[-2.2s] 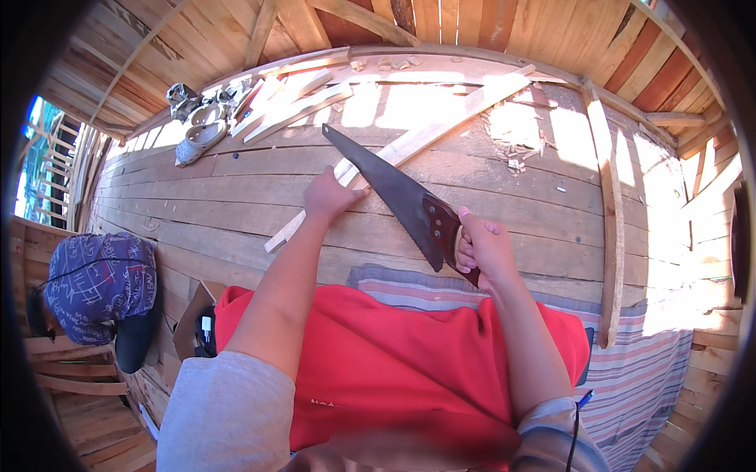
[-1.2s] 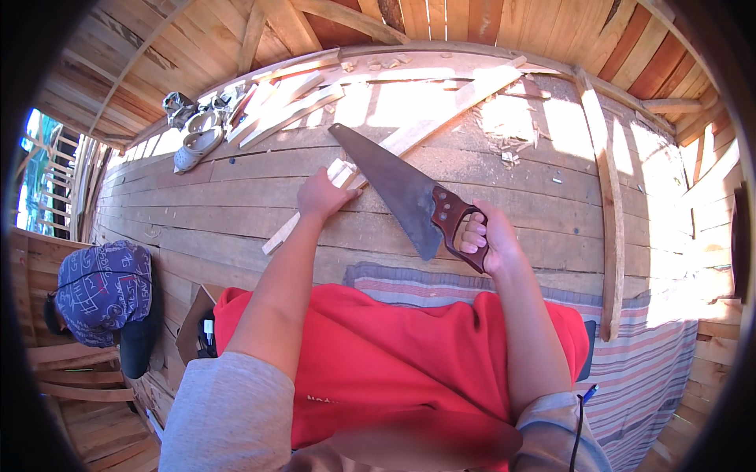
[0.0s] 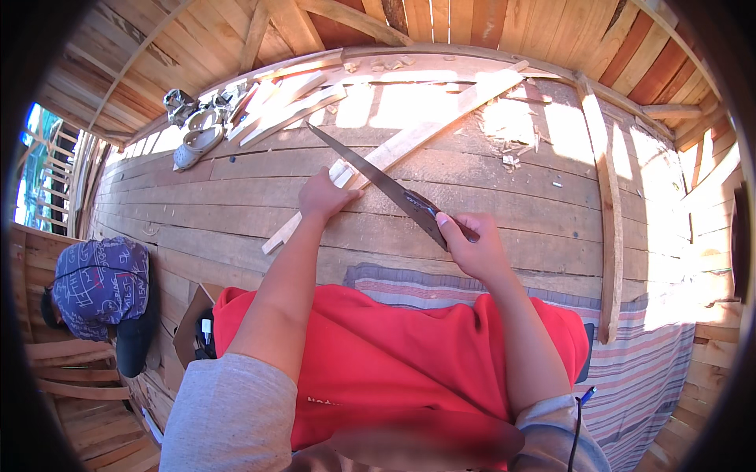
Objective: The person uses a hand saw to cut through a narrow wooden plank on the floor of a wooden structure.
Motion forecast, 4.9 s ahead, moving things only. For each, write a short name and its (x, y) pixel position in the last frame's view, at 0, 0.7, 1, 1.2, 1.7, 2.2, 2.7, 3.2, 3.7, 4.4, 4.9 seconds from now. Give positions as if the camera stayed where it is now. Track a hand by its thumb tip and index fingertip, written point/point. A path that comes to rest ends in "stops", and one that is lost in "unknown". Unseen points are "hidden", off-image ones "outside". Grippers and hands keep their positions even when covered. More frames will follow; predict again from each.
hand saw with brown handle: (393, 190) (449, 154) (520, 145) (554, 163) (414, 220) (464, 172) (410, 211) (460, 173) (483, 166) (498, 167) (430, 205)
narrow pale wooden planks: (395, 149) (396, 149) (384, 148) (360, 140) (349, 131) stops
left hand: (359, 194)/(330, 181) (359, 197)/(337, 181) (355, 187)/(337, 183) (333, 182)/(317, 179) (323, 176)/(312, 172) (327, 178)/(316, 176) stops
right hand: (441, 218)/(452, 245) (509, 198)/(509, 230) (573, 198)/(573, 228) (608, 213)/(613, 249) (482, 225)/(502, 251) (519, 191)/(524, 215) (477, 204)/(492, 226) (518, 194)/(529, 219) (532, 184)/(532, 207) (545, 188)/(544, 213) (511, 202)/(518, 223)

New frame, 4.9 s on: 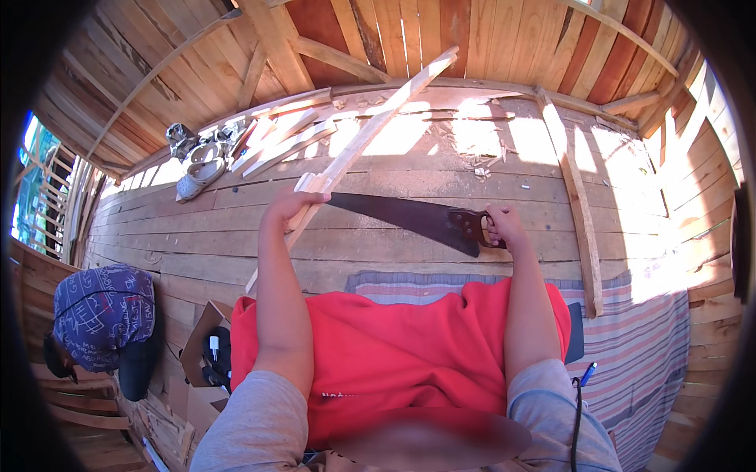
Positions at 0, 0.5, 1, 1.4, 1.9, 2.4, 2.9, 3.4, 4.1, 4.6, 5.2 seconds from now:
hand saw with brown handle: (416, 217) (481, 179) (567, 155) (528, 147) (385, 197) (373, 198) (380, 208) (384, 208) (382, 202) (383, 213) (377, 196)
narrow pale wooden planks: (347, 157) (348, 157) (381, 168) (402, 184) (401, 184) (396, 187) (397, 186) (398, 186) (401, 187) (394, 190) (400, 189)
left hand: (328, 200)/(316, 198) (326, 203)/(313, 198) (342, 219)/(324, 206) (365, 224)/(345, 207) (365, 222)/(346, 206) (366, 222)/(346, 211) (365, 224)/(344, 214) (369, 219)/(344, 206) (346, 201)/(342, 209) (339, 201)/(338, 211) (345, 201)/(345, 209)
right hand: (485, 206)/(493, 223) (532, 181)/(536, 206) (606, 187)/(599, 211) (568, 169)/(566, 200) (424, 205)/(419, 231) (409, 210)/(413, 237) (420, 227)/(421, 252) (431, 227)/(436, 253) (426, 219)/(428, 244) (431, 238)/(441, 264) (418, 209)/(424, 236)

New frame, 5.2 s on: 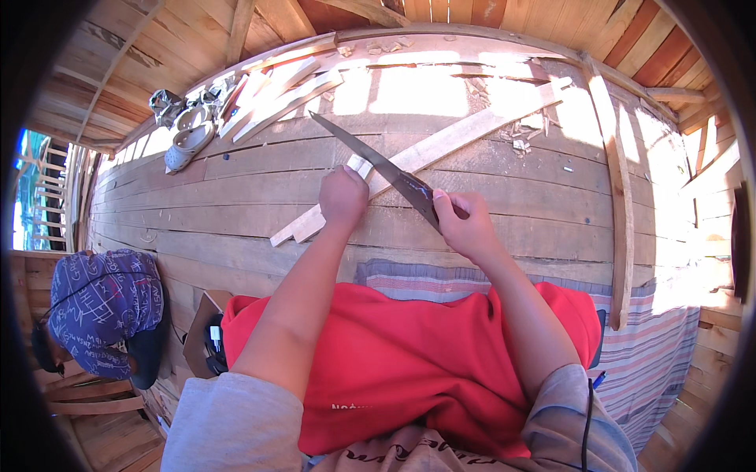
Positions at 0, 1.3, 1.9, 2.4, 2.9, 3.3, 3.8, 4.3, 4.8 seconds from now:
hand saw with brown handle: (391, 173) (411, 199) (406, 187) (412, 191) (410, 186) (442, 159) (414, 171) (404, 181) (389, 189)
left hand: (351, 170)/(350, 178) (361, 176)/(347, 175) (354, 173)/(348, 175) (354, 170)/(349, 172) (349, 167)/(345, 168) (348, 165)/(344, 168) (336, 166)/(336, 173) (335, 168)/(333, 174) (320, 174)/(321, 179)
right hand: (443, 193)/(449, 226) (461, 233)/(476, 264) (462, 215)/(469, 249) (453, 214)/(468, 245) (468, 189)/(471, 214) (477, 176)/(473, 209) (456, 193)/(462, 226) (456, 203)/(458, 237) (440, 206)/(441, 236)

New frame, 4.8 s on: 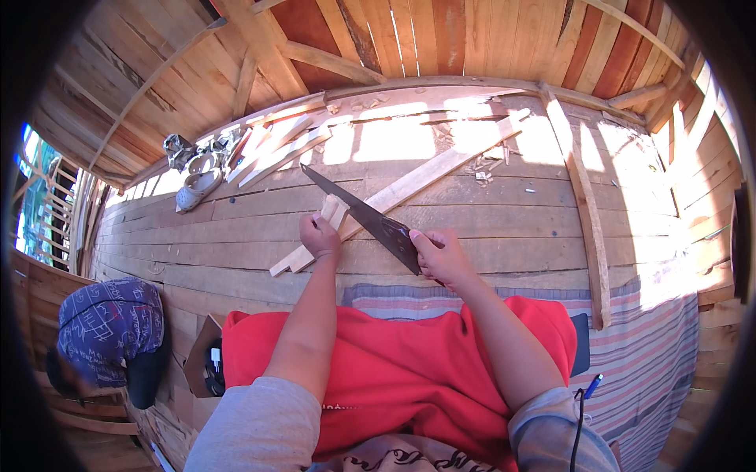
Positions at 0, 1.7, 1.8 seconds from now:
hand saw with brown handle: (370, 219) (427, 190) (429, 190)
left hand: (317, 214)/(318, 218) (363, 214)/(350, 195) (364, 217)/(351, 197)
right hand: (412, 231)/(415, 257) (460, 210)/(463, 238) (459, 211)/(463, 239)

